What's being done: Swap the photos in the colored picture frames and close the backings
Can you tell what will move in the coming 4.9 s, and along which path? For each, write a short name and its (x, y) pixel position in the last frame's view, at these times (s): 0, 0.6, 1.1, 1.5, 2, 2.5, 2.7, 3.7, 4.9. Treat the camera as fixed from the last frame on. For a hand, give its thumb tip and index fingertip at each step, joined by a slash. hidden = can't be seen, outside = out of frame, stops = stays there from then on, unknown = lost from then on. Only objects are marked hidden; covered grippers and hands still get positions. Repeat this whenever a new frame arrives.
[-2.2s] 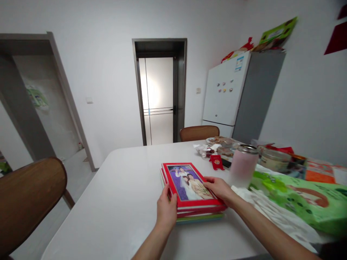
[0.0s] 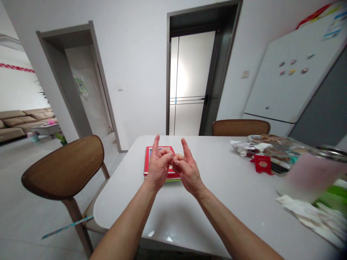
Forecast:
red picture frame: (158, 159) (158, 159) (158, 159) (160, 157) (188, 187) (175, 217) (175, 217) (171, 218) (170, 218)
brown backing board with stand: hidden hidden hidden hidden hidden (174, 215) (175, 215) (169, 215) (167, 214)
left hand: (173, 155)/(159, 136) (150, 150)/(163, 168) (155, 160)/(162, 177) (163, 174)/(165, 173) (191, 207)/(187, 186) (200, 255)/(209, 245) (179, 255)/(180, 228) (152, 214)/(151, 194) (152, 214)/(152, 194)
right hand: (175, 160)/(183, 140) (181, 150)/(176, 171) (169, 158)/(170, 171) (161, 174)/(157, 168) (196, 193)/(195, 171) (203, 218)/(199, 200) (197, 218)/(194, 201) (183, 202)/(178, 199) (183, 245)/(171, 238)

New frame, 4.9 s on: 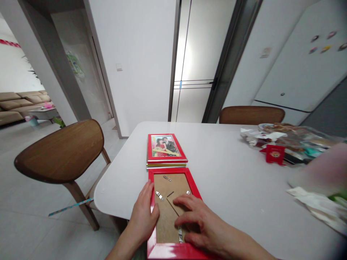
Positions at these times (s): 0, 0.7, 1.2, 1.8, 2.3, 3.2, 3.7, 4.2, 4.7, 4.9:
red picture frame: (175, 207) (184, 207) (194, 207) (190, 206) (201, 205) (209, 208) stops
brown backing board with stand: (175, 207) (184, 208) (155, 200) (140, 203) (138, 207) stops
purple wedding photo: hidden hidden (189, 205) (189, 205) (194, 200) (170, 204) (171, 205) (180, 183) (220, 210) (212, 206)
left hand: (155, 202)/(155, 182) (166, 203)/(162, 182) (138, 185)/(138, 191) (123, 191)/(121, 185) (243, 247)/(214, 194) (146, 213)/(148, 192) (168, 237)/(173, 207) (169, 213)/(173, 190) (192, 238)/(191, 205) (201, 259)/(203, 223)
right hand: (189, 236)/(176, 228) (194, 211)/(184, 194) (198, 195)/(194, 181) (210, 194)/(205, 178) (214, 188)/(216, 169) (220, 191)/(218, 181) (191, 199)/(189, 183) (190, 184)/(183, 177) (223, 191)/(210, 178) (213, 189)/(201, 177)

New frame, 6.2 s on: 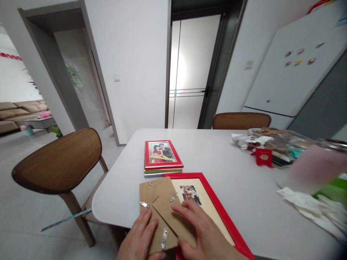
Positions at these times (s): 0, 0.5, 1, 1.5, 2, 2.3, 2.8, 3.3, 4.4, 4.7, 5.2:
red picture frame: (197, 209) (199, 207) (195, 204) (194, 206) (195, 207) (194, 208) (192, 209) (191, 209) (213, 193) (234, 181) (236, 183)
brown backing board with stand: (162, 212) (201, 207) (197, 203) (197, 203) (199, 205) (198, 205) (194, 208) (190, 209) (212, 188) hidden hidden
purple wedding photo: (196, 202) hidden hidden hidden hidden hidden hidden hidden (218, 194) (235, 180) (236, 182)
left hand: (159, 252)/(157, 222) (201, 252)/(198, 226) (193, 240)/(196, 224) outside/(191, 234) outside/(190, 239) outside/(189, 244) outside/(188, 248) outside/(187, 249) unknown
right hand: (186, 240)/(171, 210) (224, 237)/(212, 218) (221, 234)/(208, 216) (207, 205)/(200, 198) (211, 223)/(198, 216) (213, 249)/(198, 246) (181, 204)/(174, 205) (181, 183)/(179, 183) (221, 197)/(211, 187) (248, 179)/(242, 169) (250, 178)/(245, 175)

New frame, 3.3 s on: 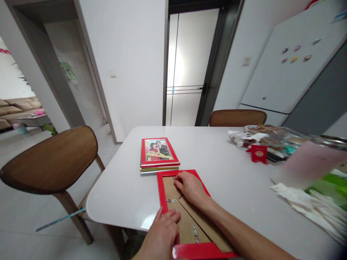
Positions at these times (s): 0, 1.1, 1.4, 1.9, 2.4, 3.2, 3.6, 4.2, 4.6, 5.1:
red picture frame: (187, 207) (207, 190) (229, 178) (231, 179) (232, 182) stops
red picture frame: (158, 151) (158, 151) (158, 151) (158, 151) (157, 151) (187, 197) (174, 214) (170, 213) stops
brown backing board with stand: (185, 208) (189, 185) hidden hidden hidden hidden hidden hidden hidden hidden
brown backing board with stand: hidden hidden hidden hidden hidden (185, 194) (173, 214) (170, 213) (169, 212) (167, 214)
purple wedding photo: hidden (214, 191) (230, 177) (232, 178) (232, 182) stops
right hand: (178, 181)/(175, 181) (217, 194)/(207, 184) (243, 175)/(237, 165) (245, 175)/(240, 172) (170, 167)/(167, 157) (209, 184)/(196, 172) (192, 205)/(184, 188) (188, 204)/(181, 192) (184, 197)/(179, 195) (151, 199)/(152, 203)

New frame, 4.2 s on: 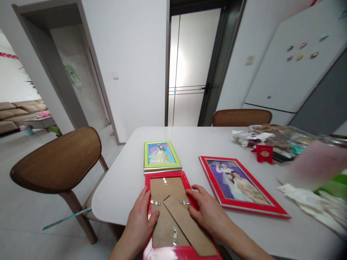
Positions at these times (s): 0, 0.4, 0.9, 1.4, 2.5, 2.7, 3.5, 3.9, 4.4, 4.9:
red picture frame: (175, 213) (174, 212) (173, 212) (172, 212) (176, 211) (178, 213) (183, 210) (188, 210) (184, 209) (182, 213)
brown backing board with stand: (175, 212) (173, 212) (169, 214) (167, 213) (172, 215) (165, 211) (127, 204) (114, 207) stops
photo of couple in red dress and dark suit: hidden hidden hidden hidden hidden hidden (183, 210) (181, 202) (146, 209) (149, 210)
left hand: (154, 210)/(151, 191) (153, 209)/(151, 190) (152, 207)/(152, 191) (151, 209)/(152, 190) (155, 207)/(152, 190) (155, 199)/(156, 198) (115, 194)/(113, 192) (212, 243)/(202, 198) (129, 219)/(124, 201) (138, 235)/(140, 210)
right hand: (193, 205)/(185, 192) (188, 197)/(183, 195) (155, 199)/(156, 203) (166, 184)/(164, 181) (180, 216)/(173, 201) (177, 213)/(169, 195) (200, 195)/(196, 177) (197, 188)/(200, 170) (201, 193)/(199, 180) (189, 196)/(186, 182)

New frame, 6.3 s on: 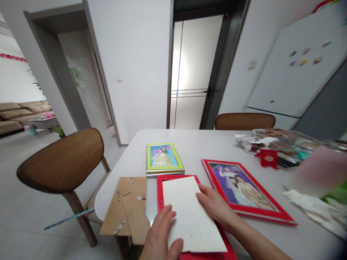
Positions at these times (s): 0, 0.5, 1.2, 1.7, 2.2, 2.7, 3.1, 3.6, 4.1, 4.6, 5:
red picture frame: (188, 214) (188, 214) (188, 214) (188, 214) (187, 209) (187, 207) (187, 209) (185, 208) (183, 208) (182, 208) (187, 209)
brown backing board with stand: (127, 205) (127, 205) (131, 203) (185, 214) (185, 210) stops
left hand: (175, 241)/(177, 214) (178, 244)/(183, 221) (117, 228)/(120, 209) (182, 254)/(179, 222) outside/(181, 225) outside/(180, 240) outside/(180, 238) outside/(179, 241) outside/(180, 243) outside/(180, 245) outside/(180, 247)
right hand: (198, 195)/(187, 186) (193, 194)/(194, 189) (132, 237)/(134, 208) (211, 243)/(199, 218) (206, 225)/(196, 210) (200, 198)/(195, 201) (202, 202)/(195, 204) (169, 204)/(171, 211) (174, 181)/(174, 185) (183, 198)/(178, 200) (203, 257)/(187, 244)

